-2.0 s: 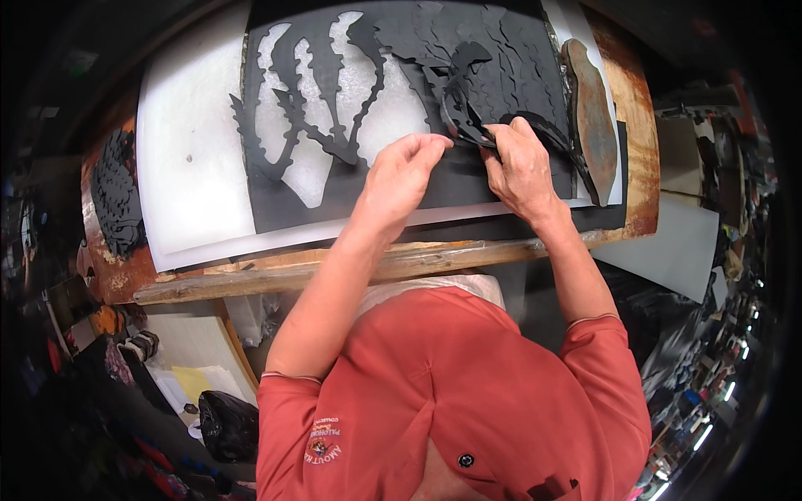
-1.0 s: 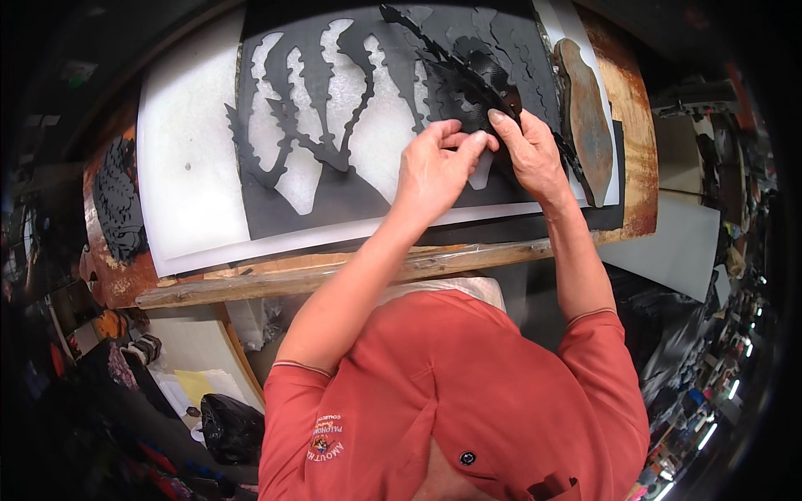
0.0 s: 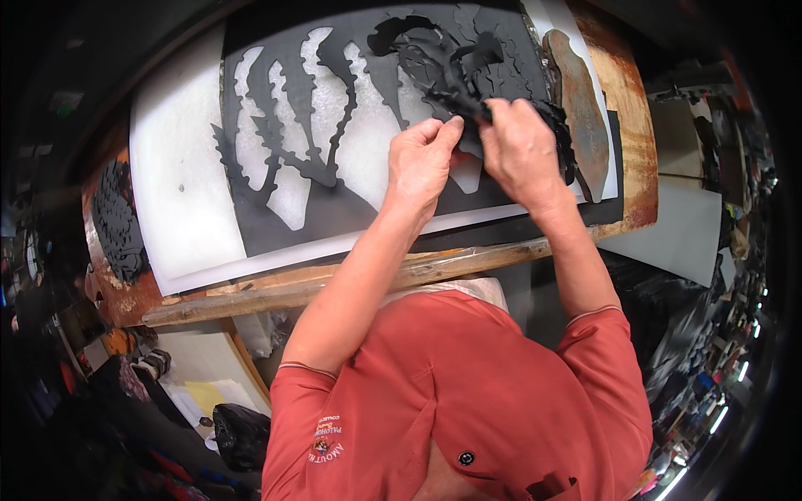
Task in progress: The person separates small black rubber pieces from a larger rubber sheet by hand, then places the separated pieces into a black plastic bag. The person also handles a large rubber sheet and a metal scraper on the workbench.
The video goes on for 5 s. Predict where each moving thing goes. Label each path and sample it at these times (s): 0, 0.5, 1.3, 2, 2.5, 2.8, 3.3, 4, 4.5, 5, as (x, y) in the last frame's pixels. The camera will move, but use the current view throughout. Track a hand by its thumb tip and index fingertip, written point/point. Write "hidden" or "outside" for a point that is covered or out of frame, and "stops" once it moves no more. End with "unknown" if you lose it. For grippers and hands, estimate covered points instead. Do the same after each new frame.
bunch of black rubber cutout pieces: (466, 78) (472, 74) (537, 90) (535, 101) (539, 82) (551, 85) (526, 91) (533, 98) (528, 100) (517, 103)
left hand: (455, 123)/(458, 140) (439, 119)/(453, 128) (471, 183)/(463, 144) (492, 119)/(505, 121) (493, 132)/(483, 109) (530, 143)/(513, 109) (534, 145)/(501, 107) (529, 140)/(507, 105) (520, 139)/(504, 115) (502, 138)/(499, 120)
right hand: (487, 121)/(483, 98) (474, 114)/(478, 115) (547, 133)/(547, 115) (518, 136)/(529, 119) (536, 113)/(536, 112) (557, 107)/(546, 120) (532, 119)/(519, 123) (540, 114)/(524, 111) (526, 124)/(514, 124) (515, 127)/(507, 136)

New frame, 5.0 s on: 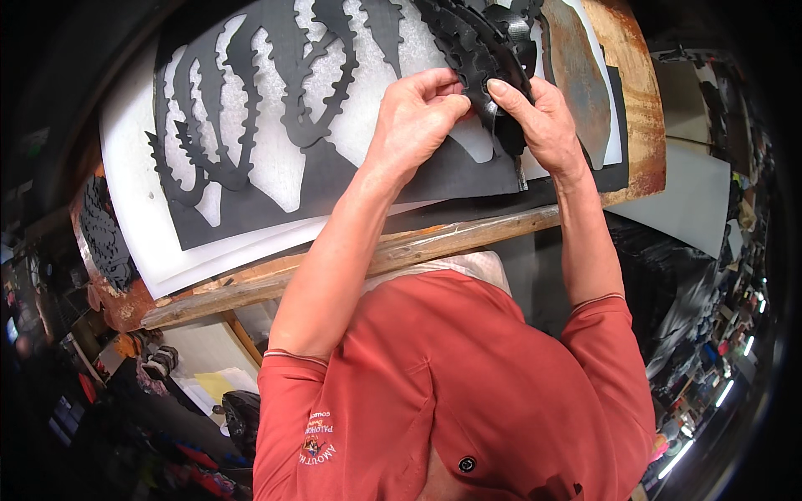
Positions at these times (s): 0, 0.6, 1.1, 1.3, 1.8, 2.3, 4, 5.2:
bunch of black rubber cutout pieces: (489, 56) (485, 56) (487, 49) (501, 42) (460, 34) (452, 38) hidden (483, 83)
left hand: (472, 98)/(470, 78) (472, 95)/(468, 86) (443, 92)/(454, 92) (439, 95)/(453, 94) (442, 93)/(447, 106) (447, 96)/(448, 110) (436, 87)/(441, 77) (515, 266)/(557, 169)
right hand: (488, 85)/(482, 95) (479, 98)/(468, 100) (496, 77)/(489, 88) (506, 77)/(503, 81) (462, 92)/(474, 65) (462, 101)/(472, 69) unknown

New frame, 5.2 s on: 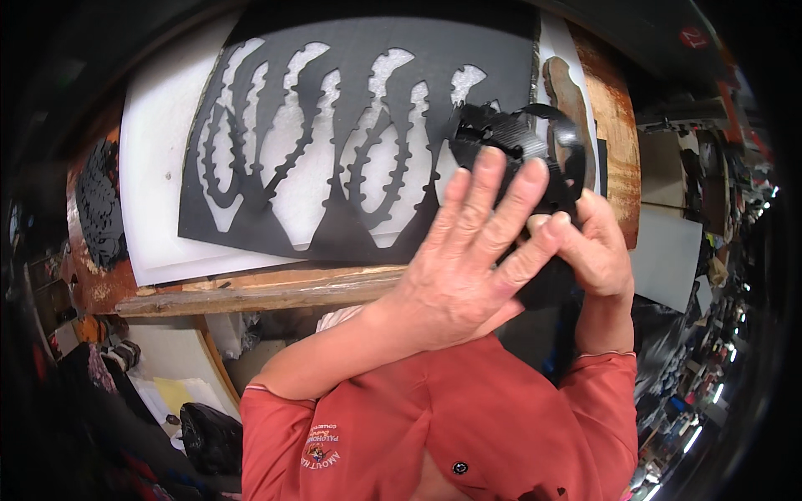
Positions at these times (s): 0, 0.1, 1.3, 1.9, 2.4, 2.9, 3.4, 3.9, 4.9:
bunch of black rubber cutout pieces: (520, 150) (496, 145) (156, 163) (114, 199) stops
left hand: (513, 293)/(561, 213) (510, 255)/(556, 202) (111, 189)/(115, 159) (108, 240)/(111, 227) (111, 256)/(100, 249) (121, 243)/(114, 238) (150, 284)/(145, 278) (153, 275)/(147, 272) (161, 274)/(165, 277)
right hand: (546, 223)/(521, 200) (520, 227)/(497, 208) (188, 162)/(126, 136) (130, 186)/(98, 193) (125, 180)/(122, 164) (123, 187)/(123, 170) (44, 171)/(43, 164) unknown

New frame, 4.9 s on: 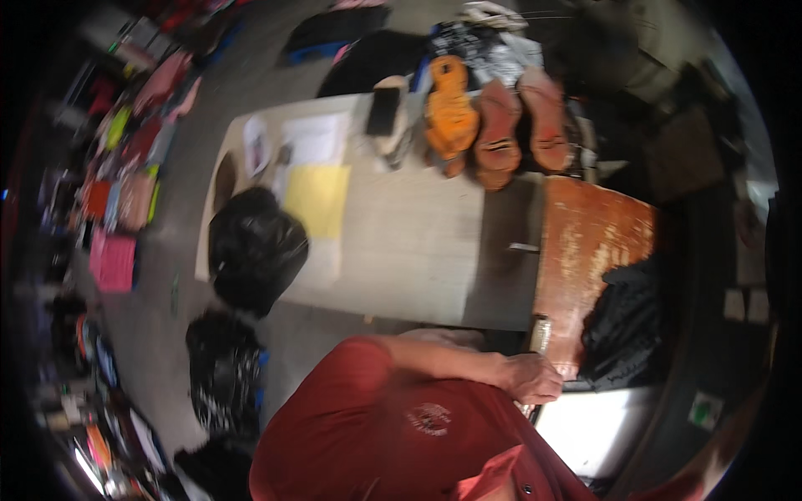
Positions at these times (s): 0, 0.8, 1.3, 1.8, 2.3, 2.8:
folded black plastic bag: hidden hidden hidden (628, 317) (514, 304) (433, 319)
left hand: (549, 402)/(543, 394) (545, 400)/(547, 396) (543, 396)/(548, 394) (600, 355)/(613, 331) (478, 297)/(481, 288) (400, 308)/(398, 290)

